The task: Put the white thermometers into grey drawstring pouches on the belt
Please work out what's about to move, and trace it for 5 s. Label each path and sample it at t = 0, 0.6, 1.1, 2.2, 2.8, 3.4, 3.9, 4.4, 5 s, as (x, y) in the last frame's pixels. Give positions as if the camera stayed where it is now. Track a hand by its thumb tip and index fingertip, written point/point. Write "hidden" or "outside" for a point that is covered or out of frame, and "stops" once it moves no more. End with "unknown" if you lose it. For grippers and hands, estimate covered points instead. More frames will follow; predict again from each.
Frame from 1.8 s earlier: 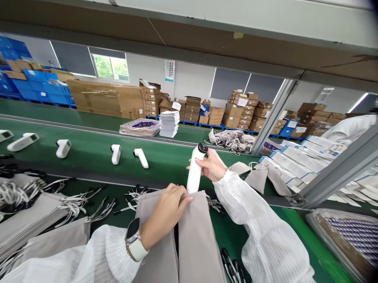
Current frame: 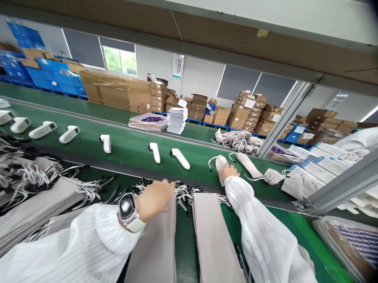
white thermometer: (180, 158) (191, 157) (201, 149) hidden hidden hidden hidden hidden hidden
white thermometer: (155, 152) (155, 152) (155, 152) (155, 152) (155, 152) (155, 152) (155, 152) (225, 161) (210, 166)
grey drawstring pouch: (222, 167) (296, 182) stops
grey drawstring pouch: (155, 240) (174, 243) (179, 234) (144, 227) (148, 225) (189, 176) (225, 175) (265, 173) (265, 173)
right hand: (220, 170)/(225, 165) (194, 160)/(194, 155) (203, 141)/(212, 126) (189, 152)/(191, 172) (187, 155)/(174, 171) (180, 167)/(179, 158) (233, 164)/(237, 157) (215, 162)/(223, 147) (205, 164)/(209, 142)

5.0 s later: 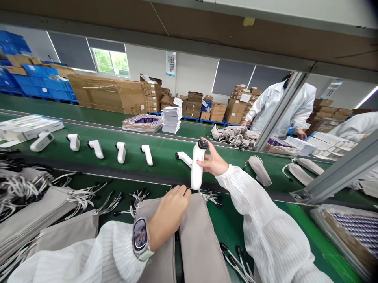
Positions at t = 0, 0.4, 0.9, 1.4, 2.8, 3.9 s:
white thermometer: (198, 165) (192, 166) (190, 167) (190, 173) hidden hidden
white thermometer: (184, 159) (184, 159) (184, 159) (184, 159) (184, 159) (204, 170)
grey drawstring pouch: (200, 242) (198, 242) (198, 242) (189, 230) (268, 177) (303, 170)
grey drawstring pouch: hidden hidden hidden hidden (212, 229) (208, 243)
left hand: (185, 200)/(188, 206) (187, 200)/(186, 204) (187, 200)/(187, 206) (185, 178)/(184, 185) (193, 209)/(205, 206) (194, 201)/(193, 206)
right hand: (198, 163)/(202, 139) (195, 165)/(199, 141) (193, 165)/(197, 143) (190, 168)/(187, 176) (234, 160)/(237, 152) (206, 153)/(208, 146)

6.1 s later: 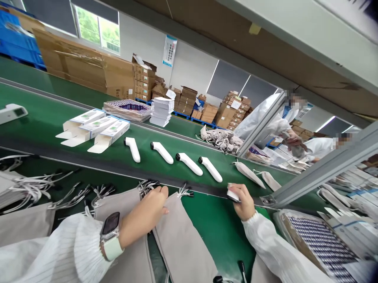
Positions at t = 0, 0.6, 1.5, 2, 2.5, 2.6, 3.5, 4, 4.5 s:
white thermometer: (234, 195) (252, 212) stops
white thermometer: (211, 169) (211, 169) hidden hidden hidden (209, 207) (216, 208) stops
white thermometer: (190, 164) (190, 164) (190, 164) (190, 164) (190, 164) (190, 164) (262, 209) (260, 210) (258, 212)
white thermometer: (162, 153) (162, 153) (162, 153) (162, 153) (162, 153) (162, 153) (162, 153) (210, 154) (249, 227)
white thermometer: (133, 149) (133, 149) (133, 149) (133, 149) (133, 149) (133, 149) (133, 149) (203, 154) (245, 244)
grey drawstring pouch: (183, 242) (176, 243) (186, 248) (190, 231) (189, 229) (192, 235) (194, 238) (192, 226) (191, 238)
left hand: (166, 207)/(166, 204) (164, 208)/(169, 211) (183, 209)/(179, 217) (177, 195)/(174, 203) (177, 194)/(173, 204) (178, 194)/(174, 204) (178, 195)/(174, 205) (178, 194)/(172, 203) (176, 190)/(175, 199)
right hand: (238, 192)/(235, 184) (234, 194)/(224, 184) (187, 197)/(182, 176) unknown

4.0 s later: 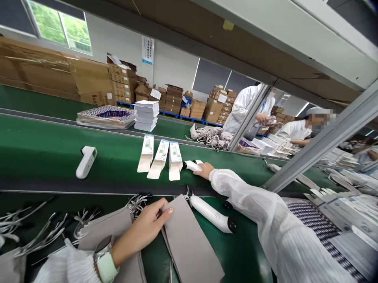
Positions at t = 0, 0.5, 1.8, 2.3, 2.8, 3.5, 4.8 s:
white thermometer: (211, 214) (211, 214) hidden hidden hidden (210, 206) (213, 173)
white thermometer: (200, 164) (245, 239) hidden hidden hidden outside outside
white thermometer: (192, 167) (243, 265) hidden hidden hidden hidden hidden
grey drawstring pouch: (190, 241) (186, 271) hidden hidden (163, 178) (265, 207) (265, 207)
grey drawstring pouch: hidden hidden outside hidden hidden (177, 263) outside
left hand: (172, 208)/(166, 219) (169, 205)/(169, 215) (166, 222)/(172, 215) (170, 253)/(194, 256) unknown
right hand: (193, 175)/(196, 170) (250, 265)/(248, 253) (189, 222)/(186, 202) (159, 256)/(151, 231) (172, 152)/(182, 146) (221, 224)/(222, 209) (213, 171)/(221, 149)

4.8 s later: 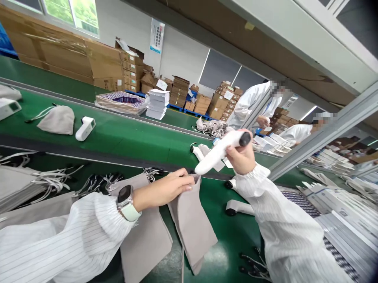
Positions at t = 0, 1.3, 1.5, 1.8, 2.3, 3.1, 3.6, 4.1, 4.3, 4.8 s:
white thermometer: (239, 208) (239, 208) (239, 208) (239, 208) (231, 177) (205, 174) hidden hidden hidden hidden
white thermometer: (85, 128) (85, 128) (85, 128) (85, 128) (85, 128) (85, 128) (85, 128) (85, 128) (85, 128) (184, 142)
grey drawstring pouch: (194, 222) (210, 153) (211, 152) (253, 160) stops
grey drawstring pouch: hidden (211, 234) (211, 235) (203, 241) (211, 243) (202, 228) (195, 231) (237, 182) (229, 158) (260, 161)
grey drawstring pouch: hidden hidden hidden hidden hidden hidden (243, 227) (243, 227) (243, 227) (201, 229)
left hand: (191, 185)/(192, 192) (195, 187)/(192, 186) (187, 218)/(181, 213) (181, 201)/(183, 205) (188, 199)/(183, 205) (196, 188)/(185, 195) (194, 180)/(183, 188) (196, 185)/(195, 178) (208, 231)/(217, 219) (183, 201)/(188, 203)
right hand: (224, 146)/(231, 132) (195, 154)/(200, 146) (205, 148)/(210, 142) (236, 196)/(225, 183) (227, 171)/(230, 153) (202, 171)/(196, 168) (207, 172)/(200, 182) (199, 178)/(201, 161) (215, 148)/(222, 144) (177, 150)/(179, 141)

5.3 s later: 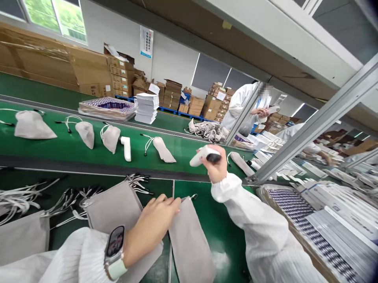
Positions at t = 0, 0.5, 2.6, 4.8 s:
white thermometer: (126, 148) (126, 148) (174, 158) hidden
grey drawstring pouch: (190, 244) (195, 227) (194, 152) (194, 152)
grey drawstring pouch: (118, 214) (118, 214) (152, 222) (171, 156)
left hand: (177, 206)/(176, 211) (182, 199)/(182, 209) (160, 199)/(158, 192) (156, 203)/(154, 193)
right hand: (199, 160)/(203, 148) (215, 155)/(222, 145) (178, 154)/(178, 154) (175, 148)/(180, 139)

